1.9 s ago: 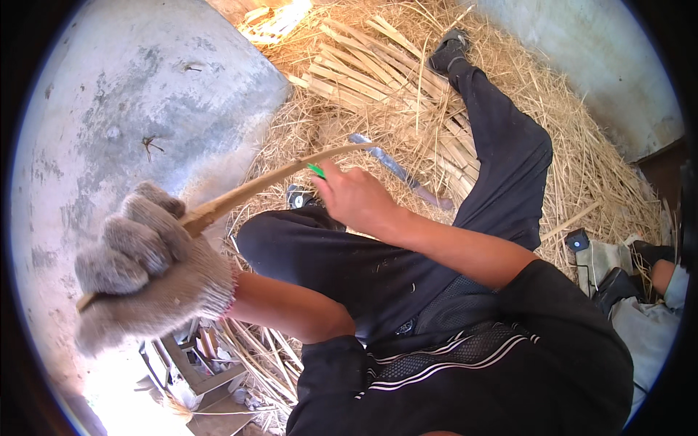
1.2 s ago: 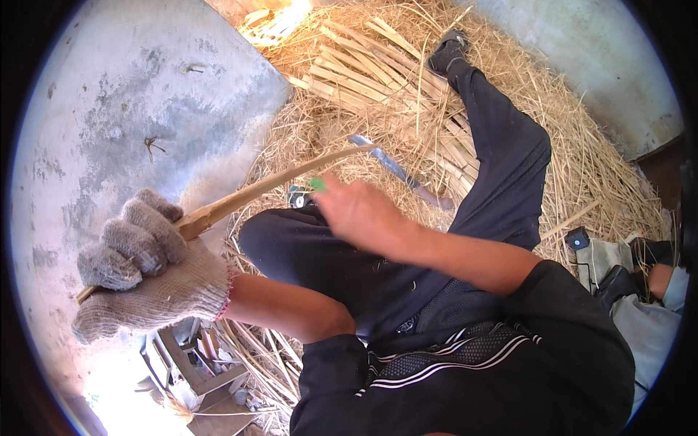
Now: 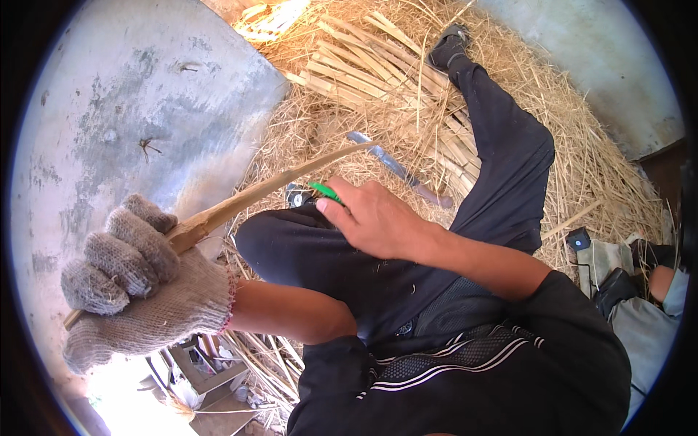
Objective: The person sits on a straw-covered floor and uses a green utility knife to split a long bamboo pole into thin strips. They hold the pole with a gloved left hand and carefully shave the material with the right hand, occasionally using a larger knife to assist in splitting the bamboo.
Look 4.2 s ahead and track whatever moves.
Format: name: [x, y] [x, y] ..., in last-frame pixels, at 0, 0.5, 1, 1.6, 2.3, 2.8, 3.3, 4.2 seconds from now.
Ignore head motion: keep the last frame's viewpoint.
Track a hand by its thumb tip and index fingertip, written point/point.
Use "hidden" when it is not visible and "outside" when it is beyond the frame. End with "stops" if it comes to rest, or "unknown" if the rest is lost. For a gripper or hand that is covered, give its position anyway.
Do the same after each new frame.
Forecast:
long bamboo strip: [249, 196] [260, 198] [249, 205] [258, 202] [251, 197] [247, 214] [249, 221] [269, 203]
green utility knife: [325, 192] [334, 190] [318, 205] [340, 187] [330, 186] [343, 179] [332, 189] [359, 180]
left hand: [72, 370]/[124, 305] [82, 388]/[131, 320] [78, 388]/[133, 315] unknown
right hand: [330, 199]/[338, 194] [333, 201]/[341, 197] [332, 208]/[337, 203] [341, 199]/[348, 197] [330, 201]/[336, 189] [351, 189]/[358, 187] [344, 206]/[354, 203] [353, 200]/[358, 192]

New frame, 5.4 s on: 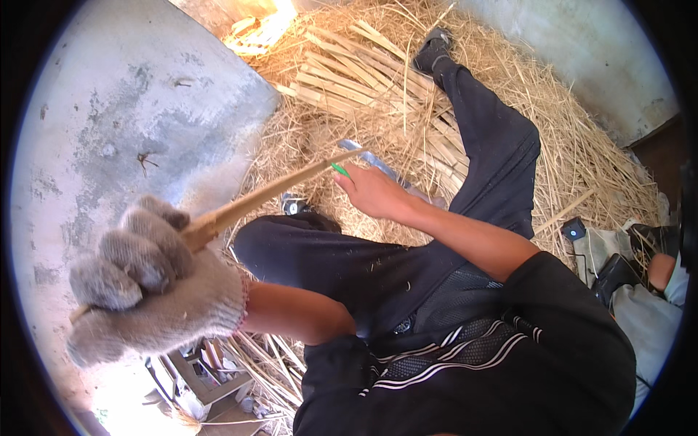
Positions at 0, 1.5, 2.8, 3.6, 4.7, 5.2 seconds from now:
long bamboo strip: [253, 199] [258, 203] [253, 209] [254, 199] [253, 199] [239, 195]
green utility knife: [340, 170] [358, 180] [319, 185] [351, 169] [363, 158] [385, 159]
left hand: [71, 344]/[140, 304] [83, 373]/[144, 318] [76, 346]/[145, 319] [69, 332]/[141, 290] [56, 302]/[128, 290] [67, 294]/[125, 287]
right hand: [333, 182]/[338, 175] [344, 194]/[353, 191] [326, 187]/[335, 185] [344, 176]/[356, 176] [375, 171]/[378, 165] [389, 172]/[398, 175]

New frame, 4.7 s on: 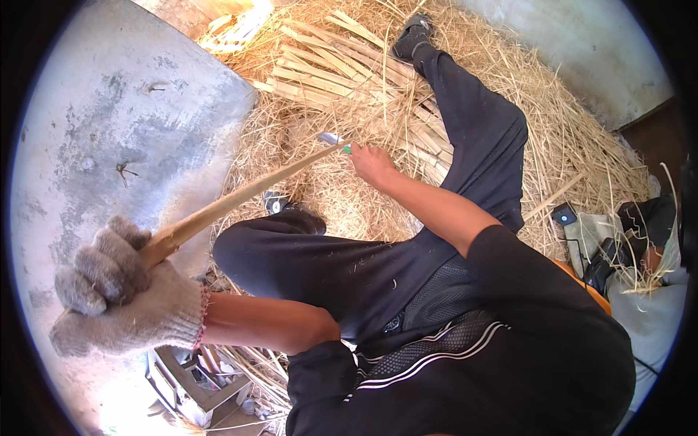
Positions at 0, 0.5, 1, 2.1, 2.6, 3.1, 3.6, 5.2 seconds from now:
long bamboo strip: [224, 205] [212, 201] [210, 206] [170, 136] [160, 143] [161, 141] [155, 145] [173, 155]
green utility knife: [347, 150] [369, 151] [348, 150] [404, 202] [394, 208] stops
large machete-like knife: [336, 141] [336, 141] [336, 141] [336, 141] [312, 151] [297, 150] [249, 164] [299, 145]
right hand: [360, 162]/[363, 156] [374, 164]/[383, 166] [354, 160]/[360, 155] [410, 192]/[413, 187] [381, 176]/[393, 174] [400, 170]/[408, 164] [341, 180]/[349, 177] [337, 168]/[336, 169]

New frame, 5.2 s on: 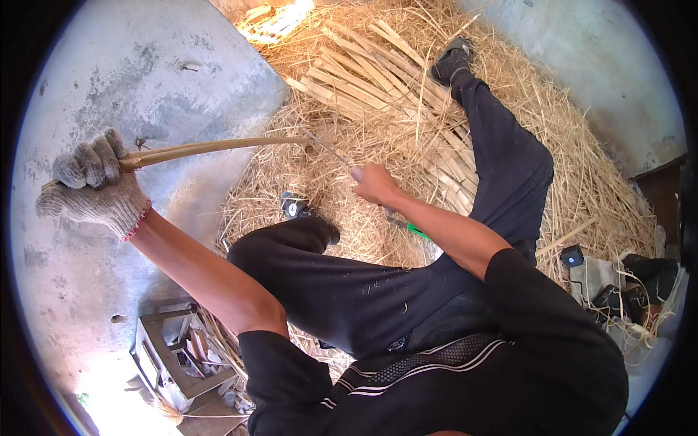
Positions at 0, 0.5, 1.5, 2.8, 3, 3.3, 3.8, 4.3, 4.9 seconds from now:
long bamboo strip: [202, 147] [200, 145] [215, 133] [218, 127] [210, 133] [213, 128] [213, 127] [213, 130] [205, 138]
large machete-like knife: [342, 161] [343, 154] [334, 163] [351, 165] [332, 165] [345, 162] [348, 161] [365, 160] [373, 165]
left hand: [31, 208]/[80, 189] [35, 212]/[85, 183] [48, 190]/[111, 150] [61, 157]/[107, 131] [57, 163]/[104, 134] [65, 143]/[101, 119] [65, 134]/[106, 120] [62, 157]/[105, 131] [60, 181]/[102, 151]
right hand: [361, 182]/[360, 182] [346, 176]/[354, 178] [360, 189]/[363, 188] [365, 192]/[370, 197] [358, 193]/[364, 197] [366, 190]/[369, 191] [371, 190]/[371, 189] [375, 187]/[379, 191] [383, 193]/[387, 194]

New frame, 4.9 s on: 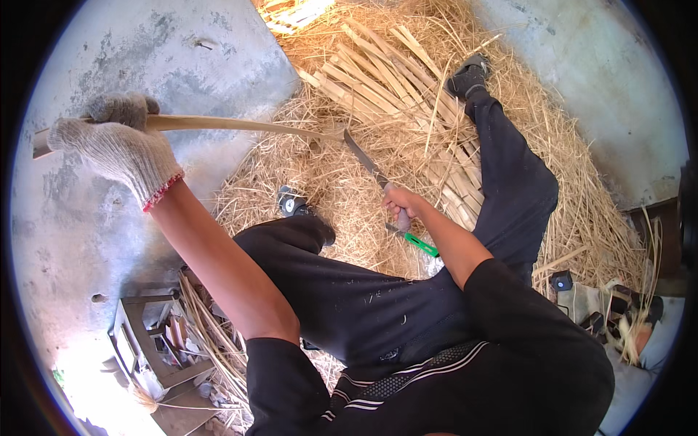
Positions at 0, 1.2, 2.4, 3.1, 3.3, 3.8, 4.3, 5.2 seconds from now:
long bamboo strip: [218, 123] [213, 135] [201, 134] [196, 135] [194, 140] [196, 128] [199, 135] [191, 155]
large machete-like knife: [375, 172] [339, 167] [385, 130] [346, 164] [352, 176] [338, 159] [356, 170] [402, 167]
left hand: [52, 151]/[103, 123] [66, 142]/[104, 112] [56, 169]/[112, 126] [60, 151]/[112, 123] [59, 162]/[106, 129] [69, 196]/[116, 142] [65, 196]/[111, 146] [62, 201]/[113, 153]
right hand: [383, 201]/[387, 202] [357, 207]/[359, 207] [384, 133]/[385, 139] [369, 208]/[376, 206] [367, 212]/[372, 209] [360, 205]/[367, 200] [369, 205]/[372, 200] [412, 189]/[415, 192]

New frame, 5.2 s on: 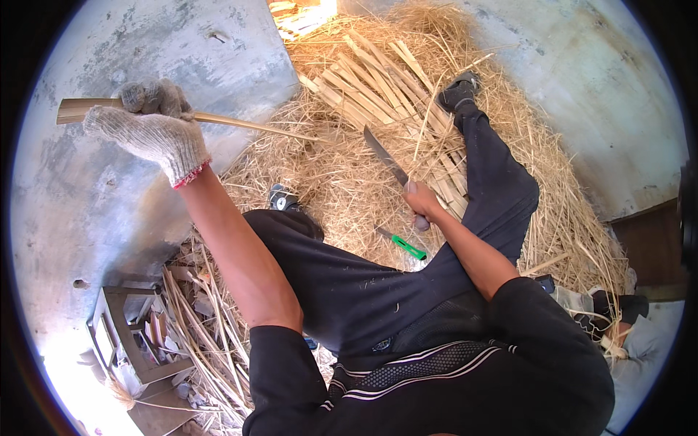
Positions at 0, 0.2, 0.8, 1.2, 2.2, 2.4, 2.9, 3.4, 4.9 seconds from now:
long bamboo strip: [218, 119] [215, 121] [212, 121] [215, 117] [219, 121] [211, 117] [211, 113] [231, 112] [254, 121]
large machete-like knife: [396, 170] [401, 172] [386, 178] [362, 135] [394, 80] [345, 156] [342, 154] [371, 147] [359, 173]
left hand: [80, 135]/[140, 104] [78, 141]/[136, 110] [80, 138]/[141, 105] [79, 134]/[142, 101] [89, 103]/[132, 112] [84, 117]/[128, 120] [89, 131]/[128, 117] [114, 105]/[163, 109] [112, 157]/[182, 137]
right hand: [404, 191]/[406, 194] [408, 193]/[422, 194] [400, 181]/[398, 206] [386, 170]/[396, 170] [421, 144]/[424, 120] [351, 194]/[361, 187] [348, 185]/[363, 186] [369, 177]/[375, 180] [370, 211]/[376, 208]

